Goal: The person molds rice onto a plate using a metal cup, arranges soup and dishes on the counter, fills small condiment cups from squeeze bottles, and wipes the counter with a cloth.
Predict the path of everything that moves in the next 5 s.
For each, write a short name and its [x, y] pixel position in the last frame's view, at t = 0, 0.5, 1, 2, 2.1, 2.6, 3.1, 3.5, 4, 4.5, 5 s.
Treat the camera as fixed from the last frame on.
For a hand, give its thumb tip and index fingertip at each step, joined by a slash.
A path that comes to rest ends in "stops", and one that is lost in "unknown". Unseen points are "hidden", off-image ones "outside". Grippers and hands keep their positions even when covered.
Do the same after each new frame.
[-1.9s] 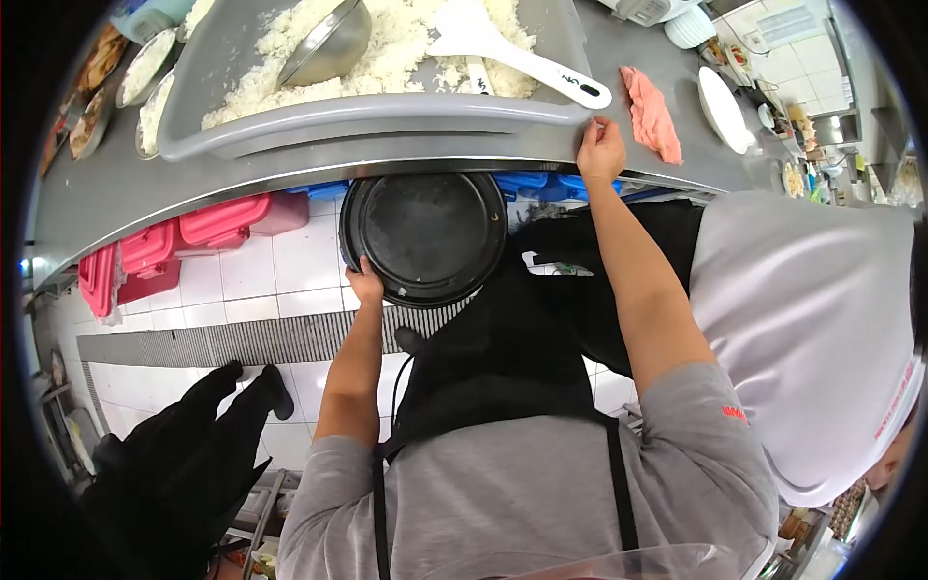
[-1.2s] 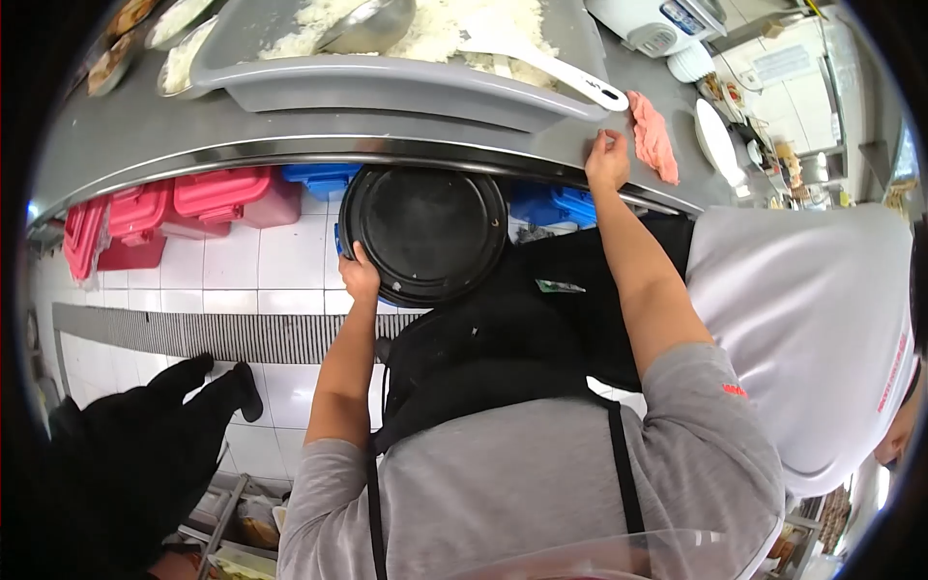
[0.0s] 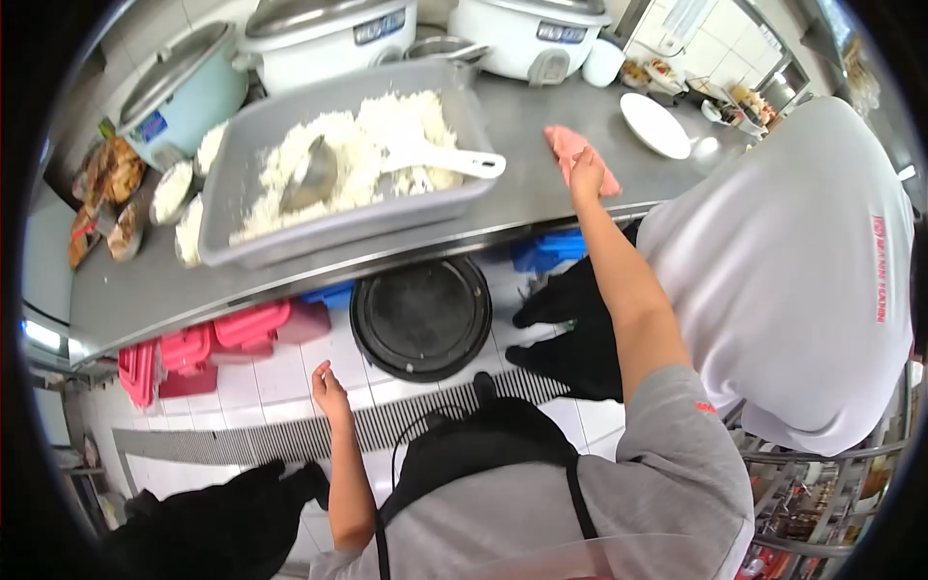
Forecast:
metal rice mold cup: hidden hidden hidden hidden [440, 63] [440, 63] [434, 62] [428, 55] [436, 44] [431, 35] outside
flat metal mold base disc: hidden hidden hidden hidden hidden hidden hidden hidden [461, 56] [465, 53] outside
white rice paddle: [464, 52] [464, 52] [464, 52] [464, 52] [464, 52] [440, 54] [445, 57] stops
left hand: [329, 371]/[329, 364] [336, 345]/[327, 333] [350, 362]/[343, 350] [387, 292]/[375, 286] [393, 273]/[381, 267] [462, 55]/[456, 52] [438, 59]/[425, 62] [428, 50]/[418, 58] [440, 31]/[424, 41] [437, 34]/[425, 44] outside/[413, 0]
right hand: [585, 142]/[575, 150] [547, 117]/[542, 126] [581, 191]/[578, 197] [523, 71]/[520, 76] [509, 62]/[507, 64] [468, 52]/[462, 54] [462, 41]/[456, 43] [459, 58]/[451, 59] [469, 44]/[469, 43] [480, 51]/[484, 48] outside

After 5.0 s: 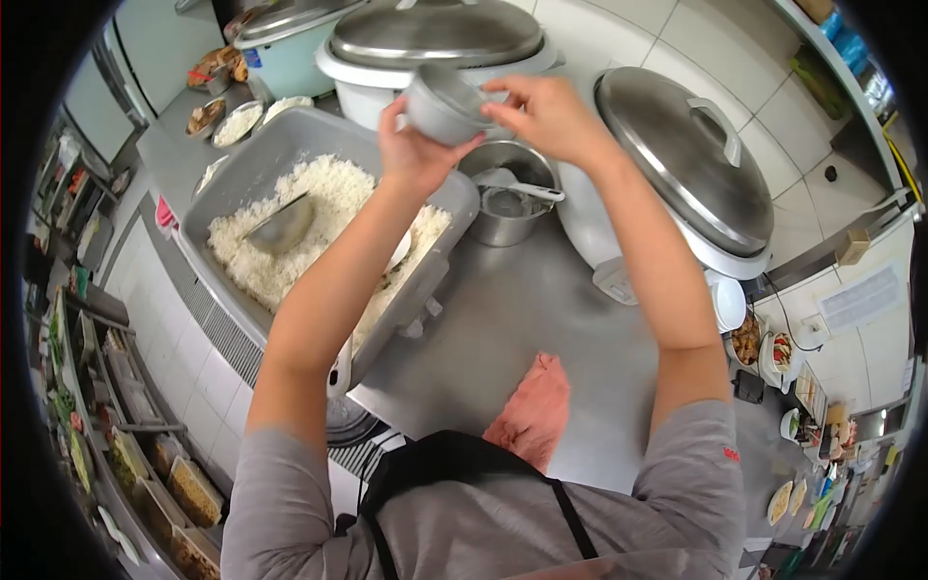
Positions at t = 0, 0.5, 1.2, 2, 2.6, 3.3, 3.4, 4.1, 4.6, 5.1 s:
metal rice mold cup: [444, 106] [175, 291] [186, 404] [185, 409] [237, 424] [361, 455] [364, 453] [430, 430] [685, 192] [685, 134]
flat metal mold base disc: [458, 93] [184, 295] [192, 403] [191, 409] [244, 426] [373, 455] [376, 454] [442, 433] [686, 200] hidden
white rice paddle: [516, 186] [516, 186] [516, 186] [508, 181] [528, 129] [702, 145] [701, 149] [712, 204] [715, 218] [761, 154]
steel rice cooker lid: [686, 159] [679, 149] [453, 41] [478, 32] stops
left hand: [404, 96]/[445, 90] [158, 321]/[174, 266] [181, 420]/[191, 376] [171, 423]/[193, 379] [217, 441]/[245, 391] [348, 478]/[367, 414] [352, 479]/[370, 416] [407, 458]/[438, 392] [671, 172]/[684, 155] [676, 102]/[676, 112]
right hand: [492, 111]/[493, 98] [723, 115]/[732, 121] outside [533, 193]/[530, 188] [566, 136]/[565, 127] [724, 155]/[711, 140] [720, 155]/[708, 143] [726, 223]/[718, 200] [729, 237]/[718, 215] [771, 169]/[762, 160]

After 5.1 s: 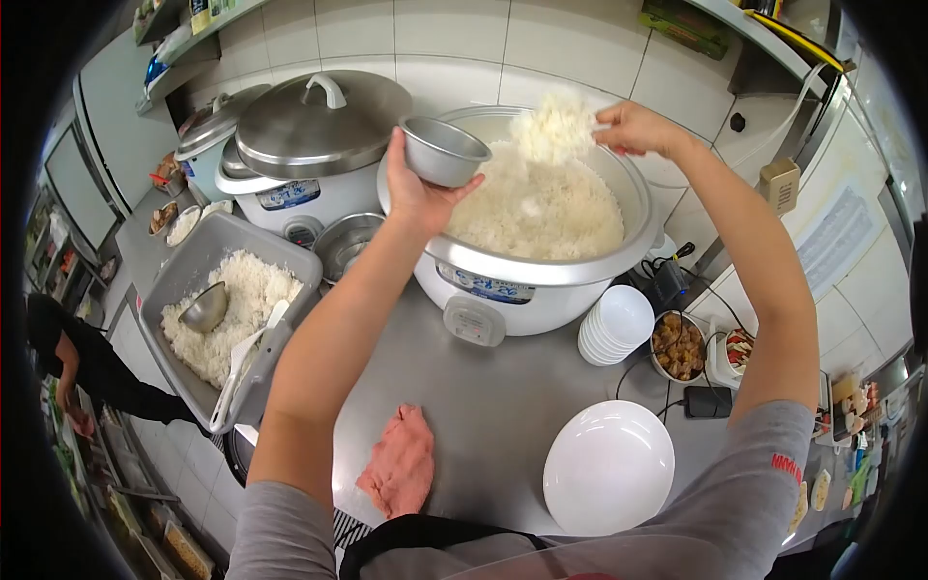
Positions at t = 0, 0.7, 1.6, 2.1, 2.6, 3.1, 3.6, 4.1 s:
metal rice mold cup: [442, 151] [446, 157] [434, 154] [489, 161] [485, 151] [472, 140] [466, 131] [437, 140]
white rice paddle: [580, 129] [528, 177] [546, 222] [553, 122] [540, 141] [542, 120] [519, 121] [471, 123]
left hand: [395, 128]/[439, 133] [387, 142]/[440, 128] [388, 148]/[430, 132] [445, 140]/[476, 144] [437, 131]/[468, 133] [419, 120]/[463, 112] [411, 111]/[456, 101] [392, 115]/[438, 105]
right hand: [594, 139]/[587, 135] [551, 178]/[537, 159] [558, 239]/[547, 216] [582, 128]/[581, 114] [571, 162]/[553, 128] [562, 153]/[546, 116] [528, 163]/[535, 125] [501, 177]/[498, 129]

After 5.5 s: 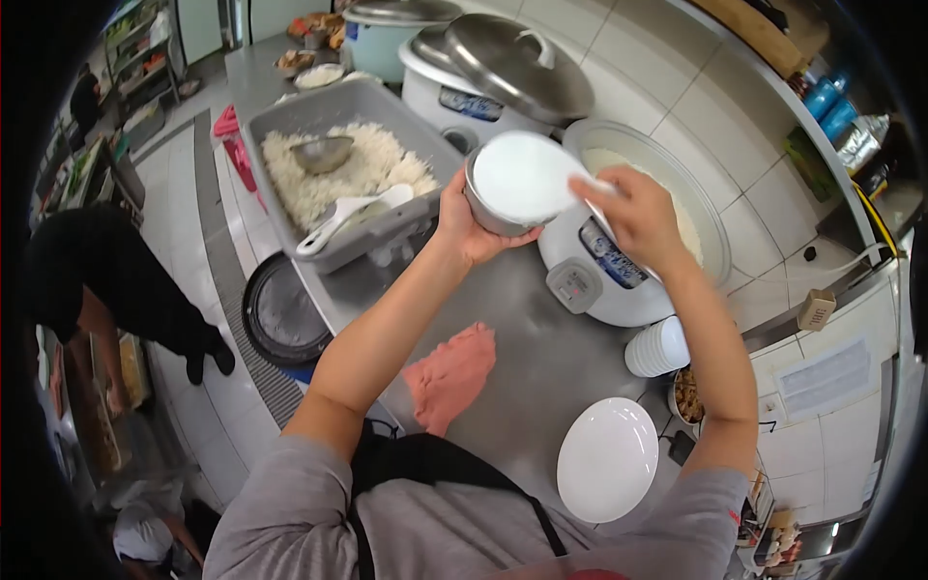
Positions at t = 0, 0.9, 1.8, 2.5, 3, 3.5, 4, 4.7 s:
metal rice mold cup: [503, 191] [441, 241] [501, 335] [604, 455] [590, 447] [581, 449] [583, 446] [632, 411]
white rice paddle: [536, 177] [435, 238] [505, 345] [647, 540] [637, 435] [624, 421] [627, 423] [679, 498]
left hand: [470, 162]/[517, 163] [370, 222]/[408, 201] [469, 301]/[513, 315] [598, 490]/[633, 480] [592, 468]/[607, 465] [588, 459]/[594, 456] [587, 460]/[596, 456] [660, 448]/[648, 427]
right hand: [606, 205]/[570, 183] [426, 298]/[433, 252] [496, 393]/[522, 362] [620, 549]/[626, 542] [621, 474]/[624, 471] [622, 468]/[627, 470] [619, 467]/[626, 469] [648, 517]/[649, 516]

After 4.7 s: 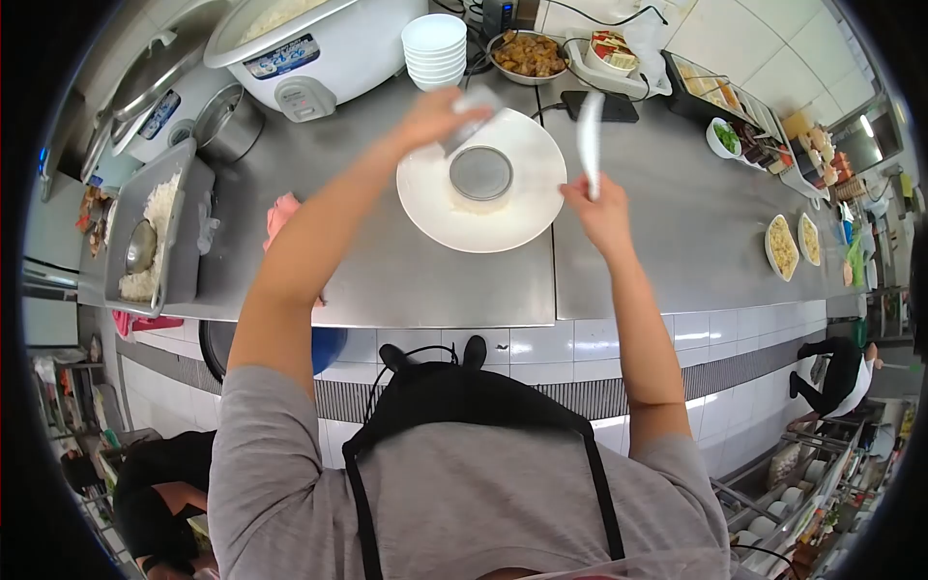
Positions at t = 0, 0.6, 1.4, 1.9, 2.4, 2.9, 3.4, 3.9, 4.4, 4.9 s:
metal rice mold cup: [470, 117] [286, 180] [221, 108] [215, 121] [215, 121] [215, 121] hidden hidden hidden hidden
flat metal mold base disc: [480, 173] [449, 131] hidden hidden hidden hidden hidden hidden hidden hidden
white rice paddle: [590, 141] [452, 48] [197, 76] [210, 91] [221, 104] [221, 104] hidden hidden hidden hidden
steel rice cooker lid: [164, 61] [164, 61] [164, 61] [167, 66] [175, 62] outside outside outside stops
left hand: [485, 113]/[464, 111] [233, 195]/[256, 179] [173, 111]/[179, 111] [164, 34]/[152, 45] [157, 38]/[150, 48] outside outside outside [623, 296]/[620, 242] [762, 318]/[755, 318]
right hand: [564, 188]/[572, 187] [452, 119]/[464, 117] [195, 104]/[197, 87] [210, 110]/[216, 107] [270, 262]/[267, 237] [281, 281]/[274, 260] [350, 331]/[351, 311] [531, 418]/[529, 425] [619, 402]/[619, 401] [691, 421]/[688, 421]

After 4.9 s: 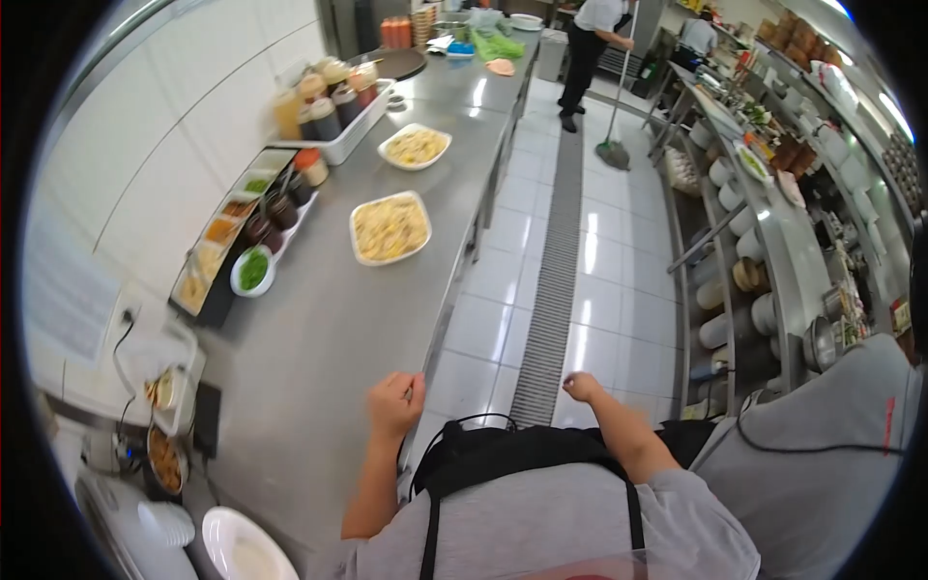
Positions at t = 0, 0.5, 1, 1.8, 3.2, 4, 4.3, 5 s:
pale peach cloth: [500, 67] [500, 67] [500, 67] [502, 66] [511, 38] stops
white soup bowl with saucer: [525, 22] [525, 22] [525, 22] [525, 22] [524, 24] [539, 23] [545, 39] [504, 80]
left hand: [420, 376]/[415, 387] [596, 212]/[587, 217] [599, 148]/[592, 152] [515, 60]/[508, 57] [515, 16]/[515, 27] [537, 18]/[534, 24] [548, 35]/[543, 42] [516, 76]/[506, 81]
right hand: [563, 386]/[564, 384] [748, 242]/[733, 253] [771, 97]/[776, 95] [634, 69]/[636, 71] [529, 18]/[525, 24] [534, 14]/[530, 20] [536, 28]/[533, 35] [484, 67]/[482, 75]

